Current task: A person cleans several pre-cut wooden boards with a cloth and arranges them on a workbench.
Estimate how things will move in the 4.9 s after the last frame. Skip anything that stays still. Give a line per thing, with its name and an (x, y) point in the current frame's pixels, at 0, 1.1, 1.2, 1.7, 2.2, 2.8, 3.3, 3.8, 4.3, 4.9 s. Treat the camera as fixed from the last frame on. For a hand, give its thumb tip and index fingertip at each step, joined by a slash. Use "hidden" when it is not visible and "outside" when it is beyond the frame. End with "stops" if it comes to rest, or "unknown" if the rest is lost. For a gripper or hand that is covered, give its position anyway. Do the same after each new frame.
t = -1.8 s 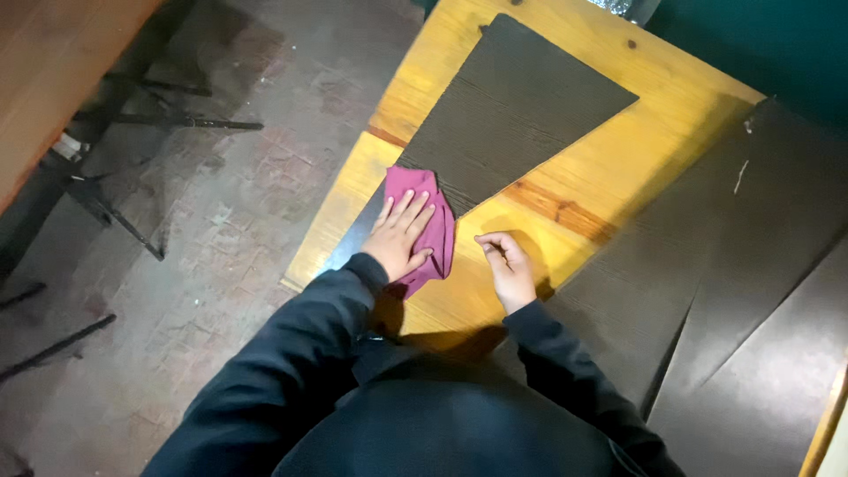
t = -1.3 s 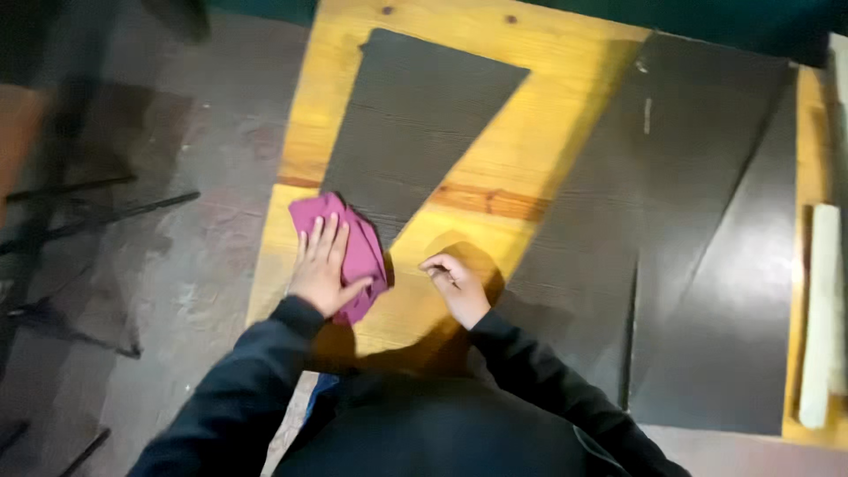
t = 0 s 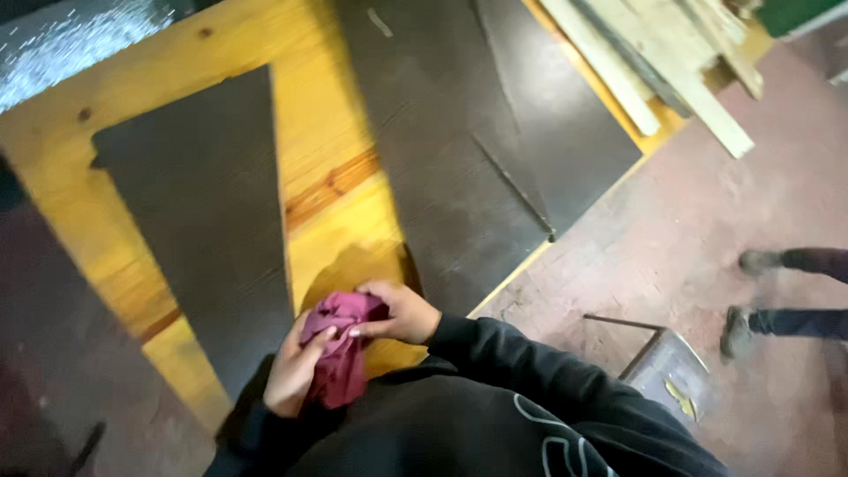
magenta cloth: (339, 344) (581, 177) (621, 144) (649, 68) (630, 89) stops
dark triangular board: (205, 219) (205, 219) (205, 219) (205, 219) (205, 219) (205, 219) (205, 219) (227, 209) (231, 229) (244, 182)
left hand: (333, 326)/(331, 306) (534, 188)/(531, 177) (543, 182)/(538, 174) (569, 177)/(569, 175) (539, 198)/(536, 189) (424, 276)/(421, 264) (309, 369)/(301, 355) (309, 393)/(249, 377) (251, 395)/(251, 390) (276, 340)/(281, 340)
right hand: (350, 335)/(353, 308) (633, 180)/(598, 156) (658, 154)/(622, 133) (663, 85)/(657, 69) (654, 107)/(665, 86) (537, 139)/(528, 131) (389, 269)/(379, 268) (335, 313)/(331, 329) (320, 354)/(318, 348) (344, 303)/(341, 295)

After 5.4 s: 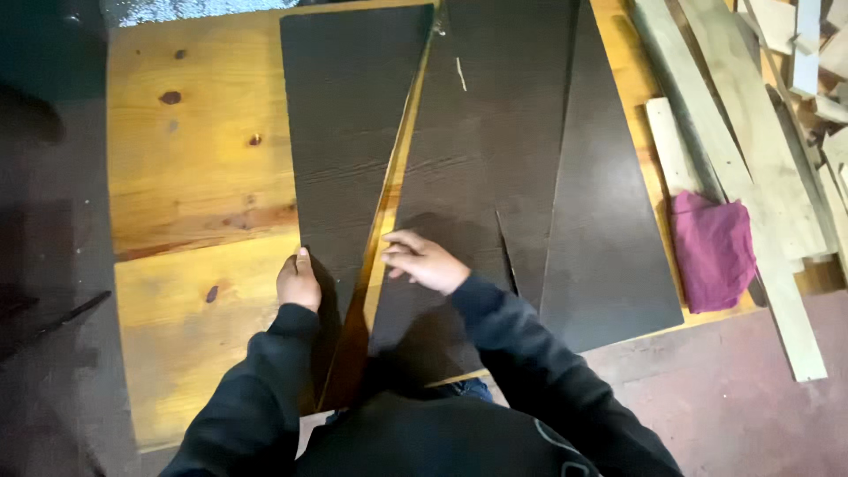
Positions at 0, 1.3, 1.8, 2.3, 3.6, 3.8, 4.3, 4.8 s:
dark triangular board: (347, 139) (369, 141) (369, 141) (369, 141) (369, 128) (361, 134) (361, 149) (356, 137)
left hand: (301, 248)/(303, 259) (369, 288)/(355, 294) (426, 355)/(426, 352) (471, 374)/(462, 357) (354, 323)/(331, 322) (353, 325)/(331, 326) (355, 326)/(344, 341) (367, 337)/(352, 340)
right hand: (385, 256)/(385, 241) (451, 312)/(444, 306) (527, 322)/(518, 313) (568, 336)/(560, 322) (565, 326)/(554, 307) (566, 324)/(556, 308) (519, 305)/(515, 287) (386, 233)/(392, 251)

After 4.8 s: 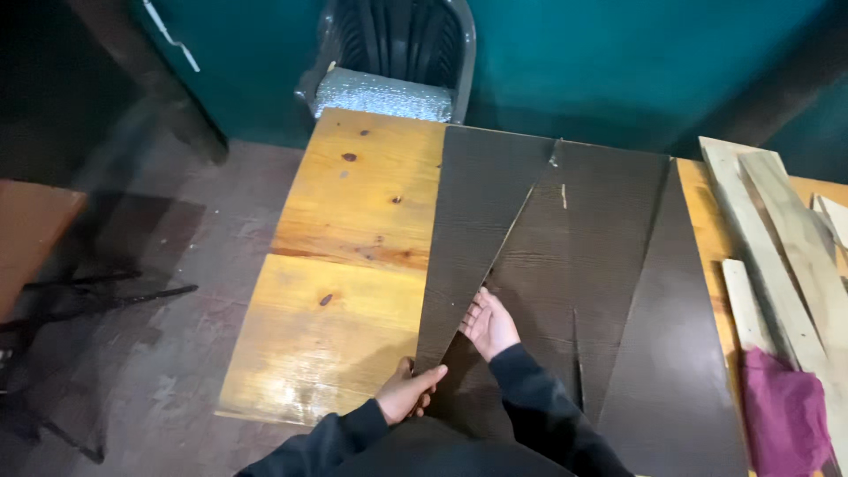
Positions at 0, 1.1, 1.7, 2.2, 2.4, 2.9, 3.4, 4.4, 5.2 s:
dark triangular board: (474, 212) (333, 192) stops
dark triangular board: (534, 318) (534, 318) (534, 318) (534, 318) (534, 318) (528, 316) (530, 331) (497, 323) (373, 293)
left hand: (443, 366)/(424, 369) (282, 353)/(277, 346) (262, 349)/(246, 333) (278, 339)/(257, 304) (333, 332)/(341, 319) (435, 388)/(424, 378) (437, 364)/(425, 378) (400, 393)/(402, 409) (295, 346)/(292, 362)
right hand: (481, 288)/(481, 303) (307, 277)/(327, 275) (330, 318)/(329, 314) (349, 377)/(349, 373) (408, 373)/(405, 366) (555, 411)/(558, 399) (571, 444)/(565, 408) (551, 386)/(551, 359) (428, 342)/(422, 326)

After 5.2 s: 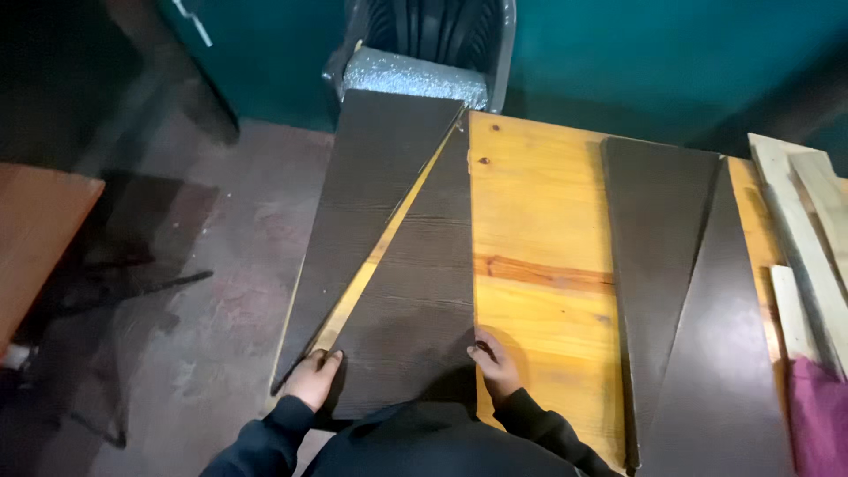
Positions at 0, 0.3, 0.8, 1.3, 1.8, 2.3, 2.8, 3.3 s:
dark triangular board: (417, 298) (414, 293) (411, 291) (396, 286) (398, 291) (415, 289) stops
left hand: (338, 352)/(333, 367) (338, 372)/(328, 348) (331, 422)/(338, 368) (317, 400)/(312, 348) (304, 397)/(299, 345) (325, 368)/(325, 342) (487, 388)/(496, 378) (584, 434)/(577, 420)
right hand: (472, 348)/(465, 330) (464, 347)/(468, 331) (450, 345)/(459, 325) (431, 352)/(440, 327) (432, 363)/(442, 337) (487, 377)/(489, 368) (623, 437)/(618, 423) (691, 463)/(686, 456)

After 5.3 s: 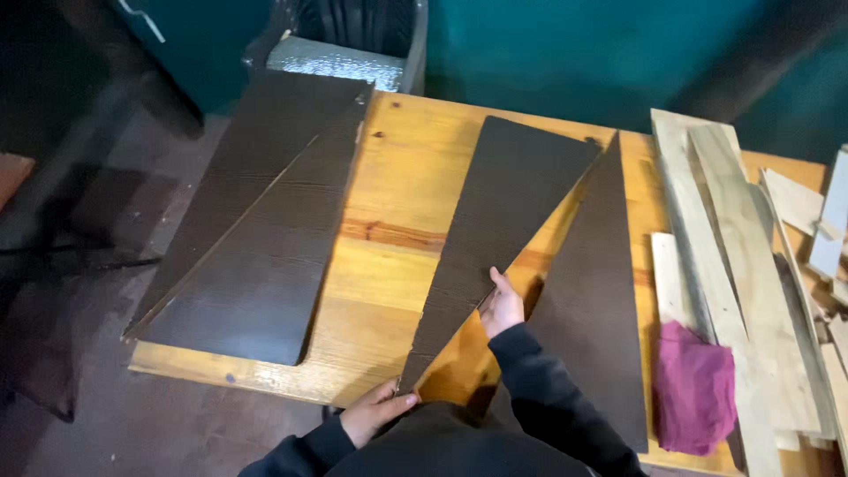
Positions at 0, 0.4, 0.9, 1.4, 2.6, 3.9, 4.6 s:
dark triangular board: (504, 205) (419, 167) (285, 143) (270, 151) (275, 158) (274, 148) (274, 148)
left hand: (412, 397)/(416, 396) (311, 384)/(320, 384) (192, 370)/(205, 369) (158, 331)/(154, 342) (156, 337)/(159, 301) (181, 333)/(202, 318) (378, 363)/(389, 361)
right hand: (492, 270)/(505, 276) (392, 248)/(420, 244) (252, 221)/(259, 214) (236, 209)/(246, 210) (231, 222)/(239, 232) (230, 297)/(230, 301) (513, 352)/(510, 355)

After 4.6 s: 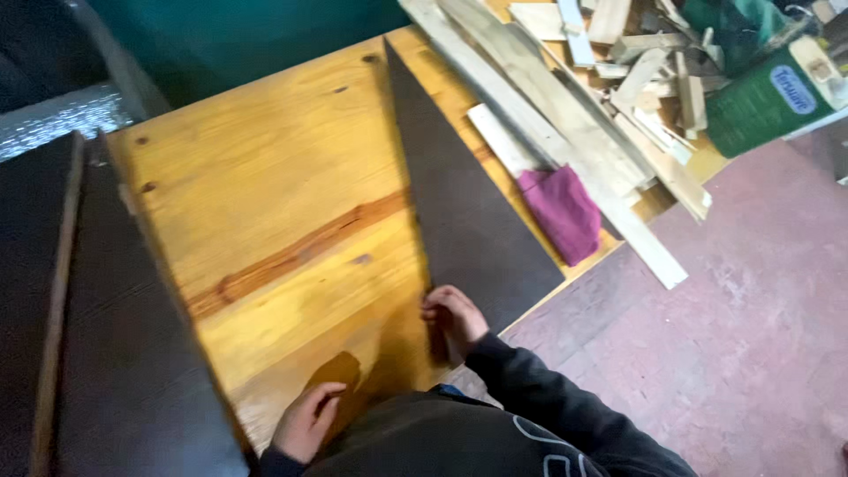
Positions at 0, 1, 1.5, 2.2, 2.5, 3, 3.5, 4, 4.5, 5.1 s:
dark triangular board: (26, 258) (26, 258) (26, 258) (26, 258) (26, 258) (26, 258) (26, 258) (10, 306) outside outside
dark triangular board: (470, 232) (460, 236) (468, 235) (318, 236) (190, 362) (160, 393) (163, 392) (137, 407) (127, 415) (113, 415)
left hand: (335, 401)/(343, 389) (421, 348)/(431, 337) (406, 334)/(431, 333) (253, 386)/(251, 374) outside outside outside outside outside outside
right hand: (435, 298)/(434, 301) (524, 246)/(534, 245) (530, 228)/(531, 247) (406, 240)/(407, 240) (300, 332)/(307, 348) (266, 369)/(273, 376) (252, 372)/(265, 376) (214, 415)/(247, 395) (222, 411)/(244, 403) (326, 408)/(332, 403)

